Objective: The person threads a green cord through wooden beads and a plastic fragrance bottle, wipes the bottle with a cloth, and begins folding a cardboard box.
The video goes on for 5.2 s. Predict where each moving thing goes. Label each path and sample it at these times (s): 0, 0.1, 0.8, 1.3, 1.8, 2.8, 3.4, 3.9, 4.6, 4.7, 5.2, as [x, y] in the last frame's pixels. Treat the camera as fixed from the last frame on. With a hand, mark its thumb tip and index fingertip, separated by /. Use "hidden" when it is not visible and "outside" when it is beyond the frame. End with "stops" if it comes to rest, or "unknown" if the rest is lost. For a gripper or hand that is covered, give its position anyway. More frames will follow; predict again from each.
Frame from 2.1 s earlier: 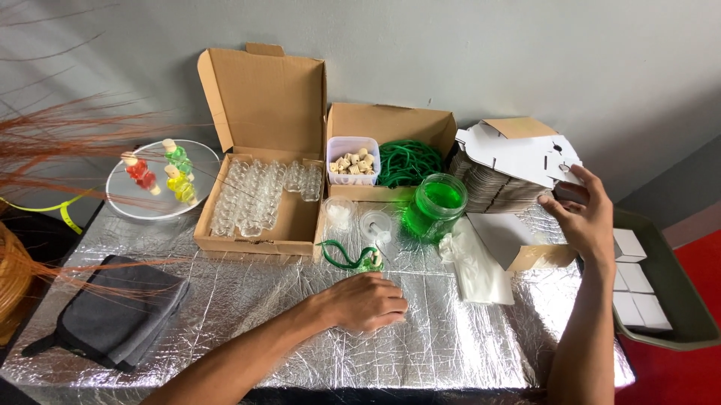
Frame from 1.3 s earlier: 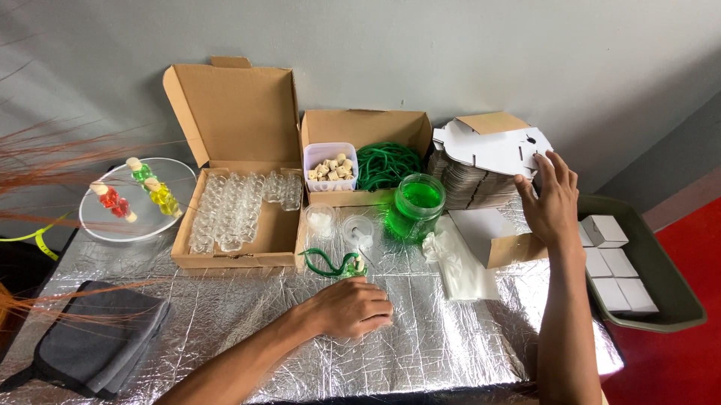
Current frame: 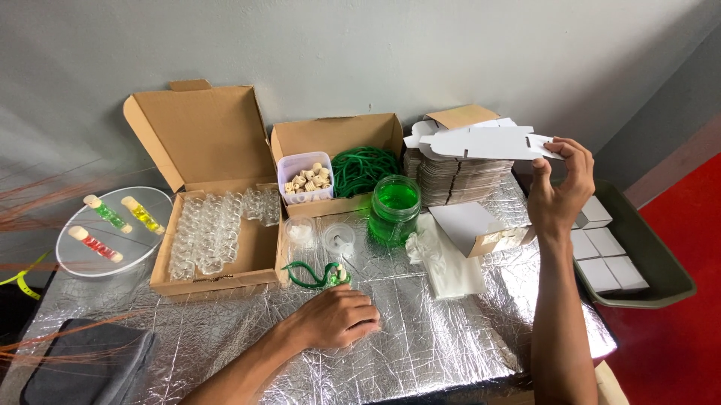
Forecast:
white and brown cardboard box blank: [487, 143] [486, 147] [478, 143] [479, 144] [480, 147] [480, 139] [476, 144] [478, 144] [470, 144] [464, 145] [396, 204]
left hand: [379, 330]/[368, 329] [378, 330]/[368, 329] [376, 328]/[368, 327] [376, 328]/[369, 327] [376, 328]/[368, 326] [376, 328]/[370, 326] [376, 327]/[369, 326] [375, 328]/[371, 325] [376, 326]/[370, 324] [375, 327]/[369, 325] [359, 299]/[348, 244]
right hand: [538, 157]/[546, 148] [544, 162]/[546, 148] [499, 168]/[518, 157] [492, 172]/[517, 163] [514, 173]/[519, 162] [516, 161]/[518, 159] [501, 172]/[512, 162] [505, 168]/[517, 160] [532, 159]/[522, 157] [538, 161]/[525, 159] [466, 221]/[469, 200]

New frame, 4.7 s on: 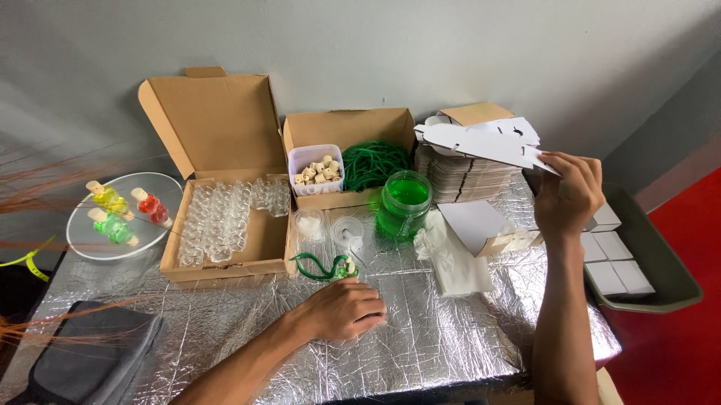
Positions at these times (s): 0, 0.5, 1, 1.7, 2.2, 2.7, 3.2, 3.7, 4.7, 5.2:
white and brown cardboard box blank: [479, 143] [409, 199] [333, 234] [331, 270] [306, 285] [307, 263] [327, 278] [370, 325] [396, 345] [397, 344]
white and brown cardboard box blank: hidden [412, 200] [332, 232] [333, 264] [335, 263] [376, 215] [371, 244] [534, 127] [495, 141] [462, 144]
left hand: [382, 322]/[376, 320] [370, 292]/[360, 237] [348, 273]/[354, 268] [362, 311]/[360, 286] [362, 311]/[355, 270] [355, 326]/[345, 261] [350, 342]/[340, 248] [353, 385]/[372, 271] [359, 391]/[402, 298] [363, 394]/[404, 300]
right hand: [555, 162]/[541, 159] [481, 220]/[485, 198] [387, 281]/[396, 204] [366, 322]/[376, 223] [376, 330]/[361, 237] [432, 248]/[419, 257] [434, 278]/[426, 277] [558, 179]/[575, 167] [521, 167]/[514, 153] [478, 182]/[484, 153]

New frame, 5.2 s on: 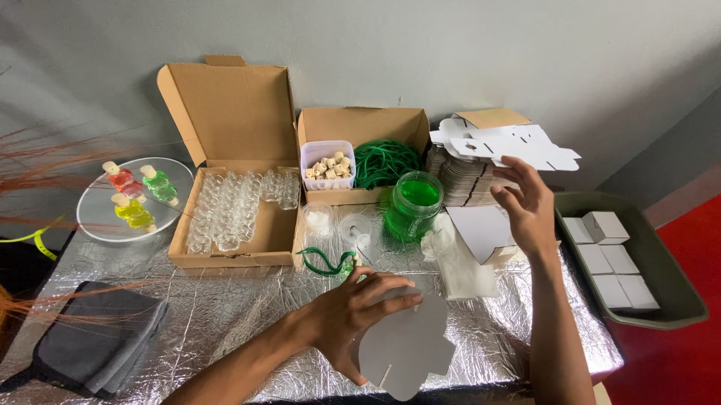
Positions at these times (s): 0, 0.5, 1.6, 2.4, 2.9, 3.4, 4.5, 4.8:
white and brown cardboard box blank: [406, 343] [406, 348] [396, 330] [395, 330] [373, 301] [381, 264] [370, 275] [368, 282]
left hand: [369, 390]/[415, 299] [368, 391]/[416, 306] [368, 378]/[408, 290] [367, 379]/[407, 289] [367, 358]/[398, 268] [347, 274]/[365, 265] [348, 249]/[358, 237] [353, 252]/[348, 276]
right hand: [494, 186]/[502, 158] [468, 195]/[486, 159] [459, 197]/[458, 188] [433, 217]/[418, 203] [440, 241]/[406, 236] [400, 236]/[416, 243] [404, 233]/[386, 242] [391, 239]/[395, 279]

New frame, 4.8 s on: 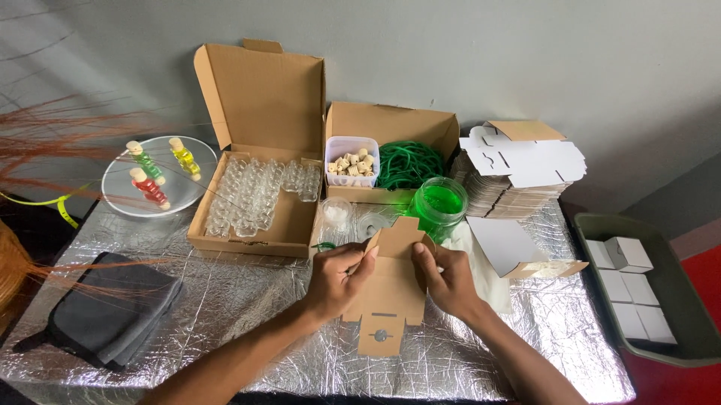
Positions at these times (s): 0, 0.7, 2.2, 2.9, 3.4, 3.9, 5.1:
white and brown cardboard box blank: [386, 286] [385, 285] [391, 242] [403, 236] [415, 224] [384, 274] [382, 275]
left hand: [375, 254]/[367, 277] [377, 259]/[377, 258] [368, 258]/[374, 237] [387, 275]/[370, 208] [372, 251]/[338, 205] [357, 233]/[328, 199] [386, 261]/[373, 229]
right hand: [414, 245]/[413, 286] [409, 259]/[406, 237] [390, 273]/[397, 255] [421, 252]/[410, 270] [507, 234]/[459, 217] [530, 227]/[456, 233] [411, 262]/[398, 237]

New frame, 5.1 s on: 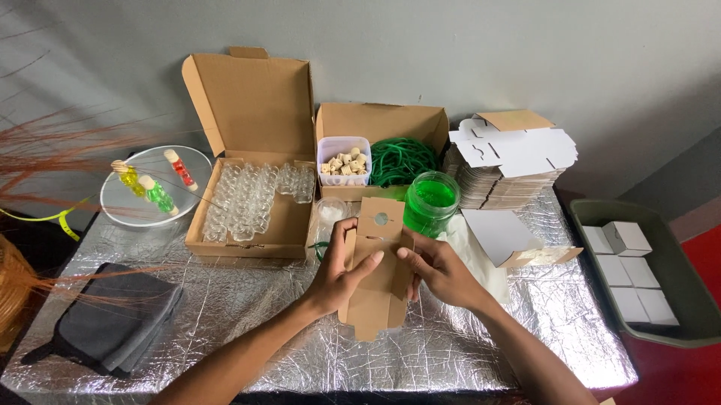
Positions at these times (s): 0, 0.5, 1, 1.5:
white and brown cardboard box blank: [376, 270] [376, 270] [381, 279] [381, 296]
left hand: [378, 256]/[365, 225] [343, 241]/[359, 215] [364, 252]/[374, 243] [384, 261]/[389, 250]
right hand: [404, 256]/[390, 232] [403, 272]/[385, 239] [399, 259]/[382, 249] [385, 276]/[379, 255]

